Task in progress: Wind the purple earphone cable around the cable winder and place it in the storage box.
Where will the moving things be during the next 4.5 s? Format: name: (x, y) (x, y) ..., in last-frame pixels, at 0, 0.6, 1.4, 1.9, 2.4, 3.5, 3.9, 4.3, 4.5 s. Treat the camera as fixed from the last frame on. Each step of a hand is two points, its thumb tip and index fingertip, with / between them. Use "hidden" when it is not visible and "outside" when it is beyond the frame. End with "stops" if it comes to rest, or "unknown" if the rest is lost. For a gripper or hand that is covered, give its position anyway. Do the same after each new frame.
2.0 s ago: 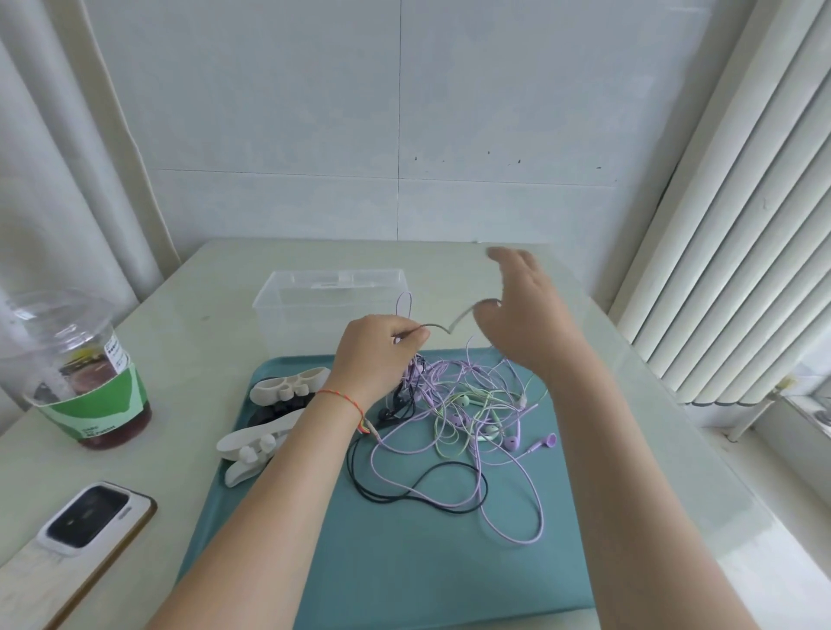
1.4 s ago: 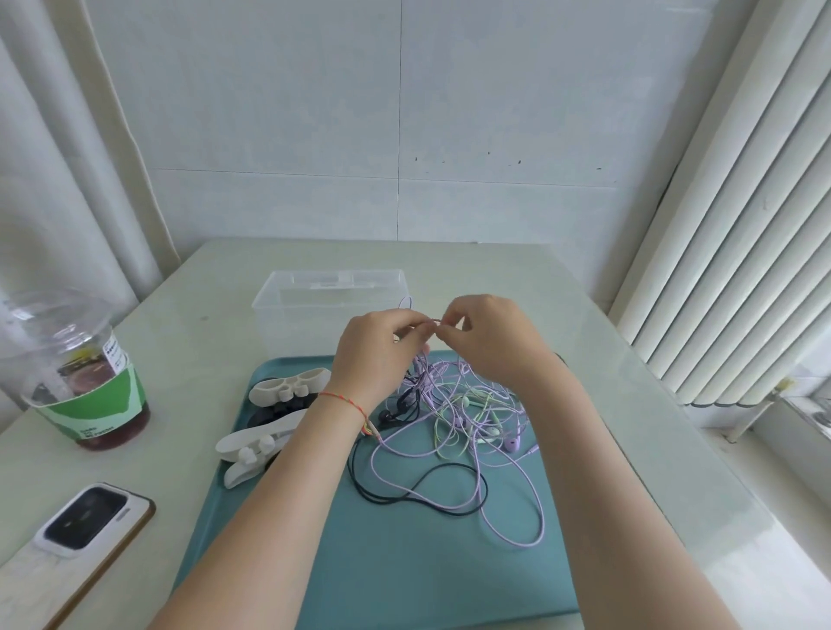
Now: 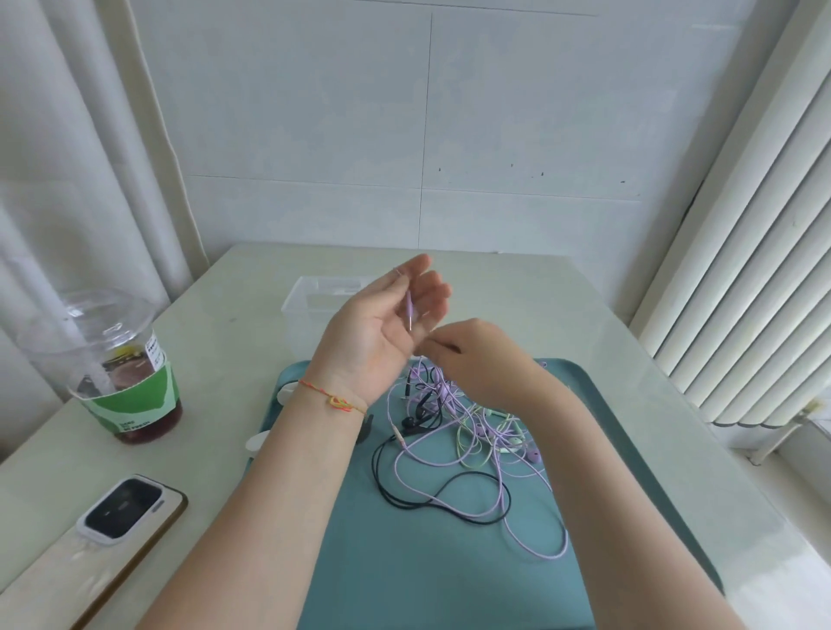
purple earphones: (412, 318) (436, 338) (440, 340) (412, 337) (442, 341) (437, 318) (410, 319) (428, 348) (426, 350)
left hand: (409, 280)/(431, 266) (425, 334)/(448, 344) (424, 287)/(453, 283) (407, 297)/(434, 295) (449, 315)/(475, 355) (435, 317)/(438, 343) (396, 284)/(421, 283) (437, 333)/(439, 358) (435, 336)/(434, 368)
right hand: (424, 341)/(454, 367) (445, 325)/(450, 333) (438, 331)/(451, 354) (430, 354)/(429, 368) (457, 306)/(451, 314) (461, 298)/(457, 311) (425, 360)/(413, 380) (431, 337)/(444, 351) (439, 338)/(443, 343)

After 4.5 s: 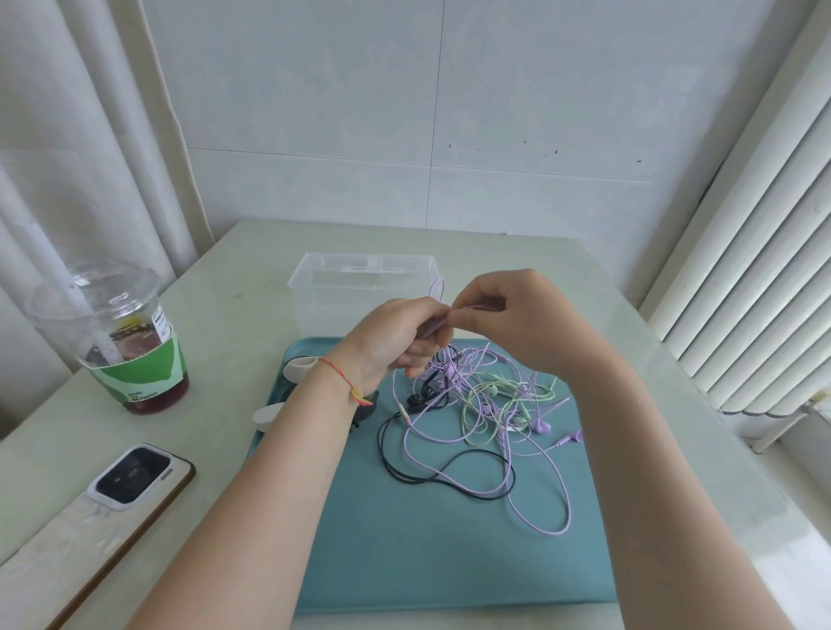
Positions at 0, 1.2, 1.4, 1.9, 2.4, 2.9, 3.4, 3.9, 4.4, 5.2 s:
purple earphones: (435, 325) (443, 318) (455, 296) (413, 296) (450, 322) (452, 308) (450, 316) (446, 322) (402, 329) (396, 343)
white cable winder: (301, 368) (301, 368) (301, 368) (301, 368) (301, 368) (301, 368) (301, 368) (301, 368) (306, 355) (312, 339)
left hand: (444, 312)/(443, 343) (447, 296)/(458, 338) (455, 285)/(458, 310) (393, 252)/(420, 250) (455, 304)/(451, 341) (436, 275)/(416, 323) (434, 300)/(429, 331) (424, 306)/(423, 313) (380, 307)/(388, 301) (361, 346)/(346, 356)
right hand: (449, 313)/(452, 319) (459, 295)/(468, 306) (463, 274)/(475, 293) (458, 331)/(449, 353) (459, 322)/(456, 330) (444, 304)/(438, 302) (452, 317)/(440, 315) (433, 313)/(436, 307) (397, 306)/(399, 308) (397, 318)/(394, 318)

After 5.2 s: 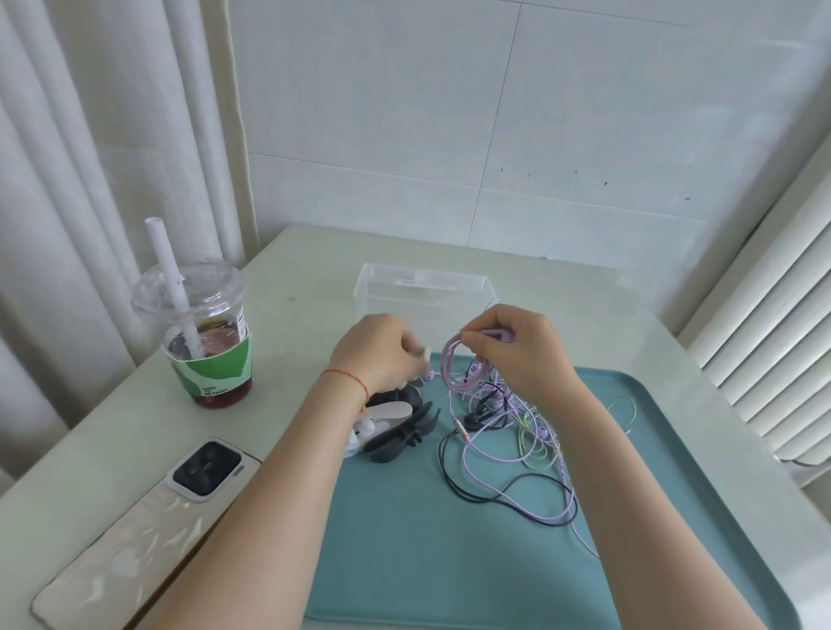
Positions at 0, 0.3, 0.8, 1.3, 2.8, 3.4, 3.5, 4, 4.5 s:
purple earphones: (465, 361) (471, 357) (474, 354) (494, 346) (491, 329) (472, 345) (471, 344) (478, 356) (482, 352)
white cable winder: (423, 355) (434, 313) (455, 360) (457, 358) (515, 331) (517, 321) (511, 320) (499, 333) (502, 330)
left hand: (424, 360)/(410, 369) (455, 311)/(433, 310) (467, 307)/(456, 342) (461, 326)/(466, 338) (489, 321)/(467, 315) (490, 286)/(506, 305) (491, 284)/(501, 315) (464, 318)/(485, 315) (488, 328)/(474, 300)
right hand: (467, 336)/(465, 337) (470, 333)/(468, 333) (471, 329)/(472, 326) (492, 323)/(492, 319) (506, 308)/(495, 304) (490, 316)/(490, 318) (489, 315)/(489, 318) (483, 332)/(487, 327) (489, 331)/(491, 327)

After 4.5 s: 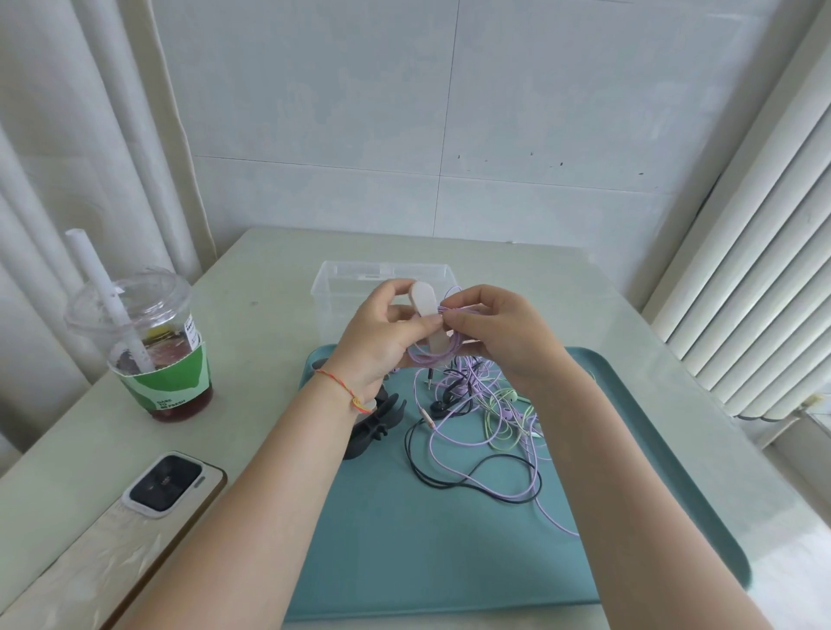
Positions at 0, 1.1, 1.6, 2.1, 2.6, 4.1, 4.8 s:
purple earphones: (439, 340) (440, 301) (443, 302) (441, 319) (441, 323) (439, 312) (435, 316)
white cable winder: (428, 316) (420, 296) (424, 311) (432, 310) (437, 309) (428, 314) (425, 309)
left hand: (443, 316)/(428, 289) (424, 290)/(388, 282) (427, 310)/(428, 281) (437, 292)/(428, 297) (442, 296)/(427, 309) (431, 290)/(440, 298) (418, 295)/(415, 294)
right hand: (444, 319)/(445, 314) (460, 303)/(453, 298) (464, 293)/(463, 287) (450, 291)/(442, 299) (449, 292)/(448, 315) (448, 306)/(436, 288) (468, 305)/(454, 289)

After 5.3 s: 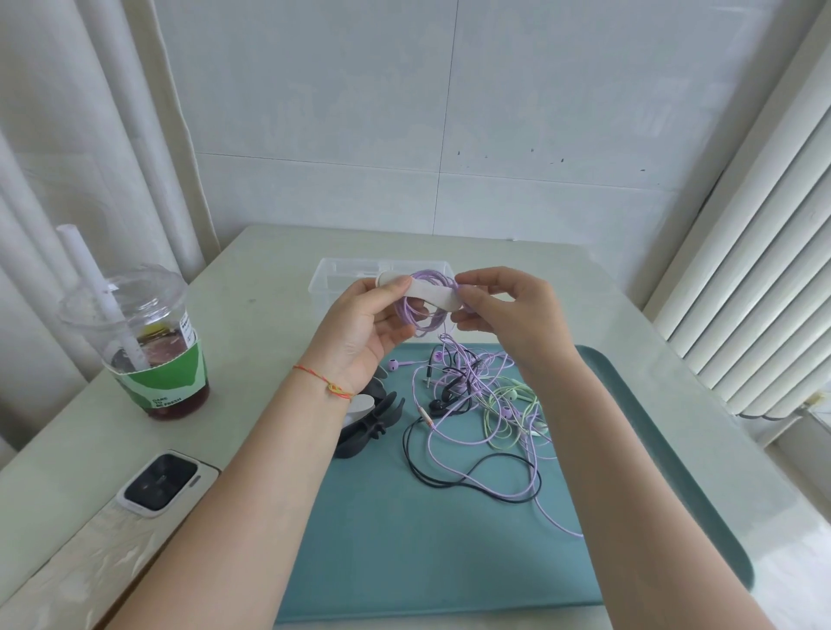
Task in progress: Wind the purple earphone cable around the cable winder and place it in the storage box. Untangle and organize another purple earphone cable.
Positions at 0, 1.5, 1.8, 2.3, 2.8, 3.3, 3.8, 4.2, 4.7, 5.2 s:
purple earphones: (428, 301) (425, 296) (421, 293) (419, 292) (402, 313) (400, 320) (391, 252) (361, 315) stops
white cable winder: (422, 291) (424, 285) (421, 280) (422, 274) (394, 301) (409, 307) (388, 237) (374, 310) stops
purple earphones: (467, 372) (467, 372) (467, 372) (467, 372) (467, 372) (467, 372) (467, 372) (467, 372) (467, 372) (459, 328)
left hand: (410, 280)/(402, 283) (402, 273)/(402, 281) (397, 273)/(397, 279) (398, 271)/(408, 274) (420, 300)/(436, 295) (434, 304)/(443, 302) (300, 255)/(304, 246) (311, 289)/(322, 265) (397, 304)/(411, 300) (434, 347)/(446, 353)
right hand: (462, 291)/(458, 284) (468, 288)/(460, 274) (461, 292)/(456, 289) (460, 300)/(460, 293) (433, 303)/(420, 277) (434, 309)/(419, 290) (405, 233)/(407, 236) (366, 287)/(378, 287) (442, 334)/(478, 340) (509, 280)/(508, 290)

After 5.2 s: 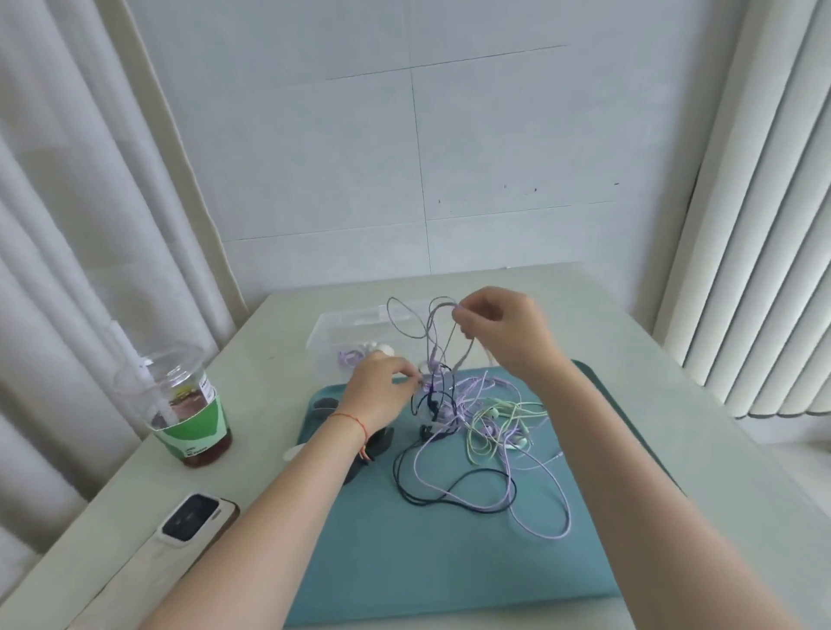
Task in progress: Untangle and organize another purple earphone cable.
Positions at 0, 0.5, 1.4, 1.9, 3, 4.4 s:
purple earphones: (444, 357) (467, 372) (471, 338) (447, 342) (479, 335) (447, 337)
left hand: (414, 376)/(425, 381) (475, 336)/(484, 341) (476, 350)/(480, 360) (453, 332)/(439, 357) (394, 358)/(397, 348) (401, 313)/(408, 330)
right hand: (455, 309)/(458, 317) (484, 326)/(483, 339) (582, 267)/(571, 267) (564, 313)/(556, 317) (548, 263)/(542, 265) (557, 282)/(545, 279)

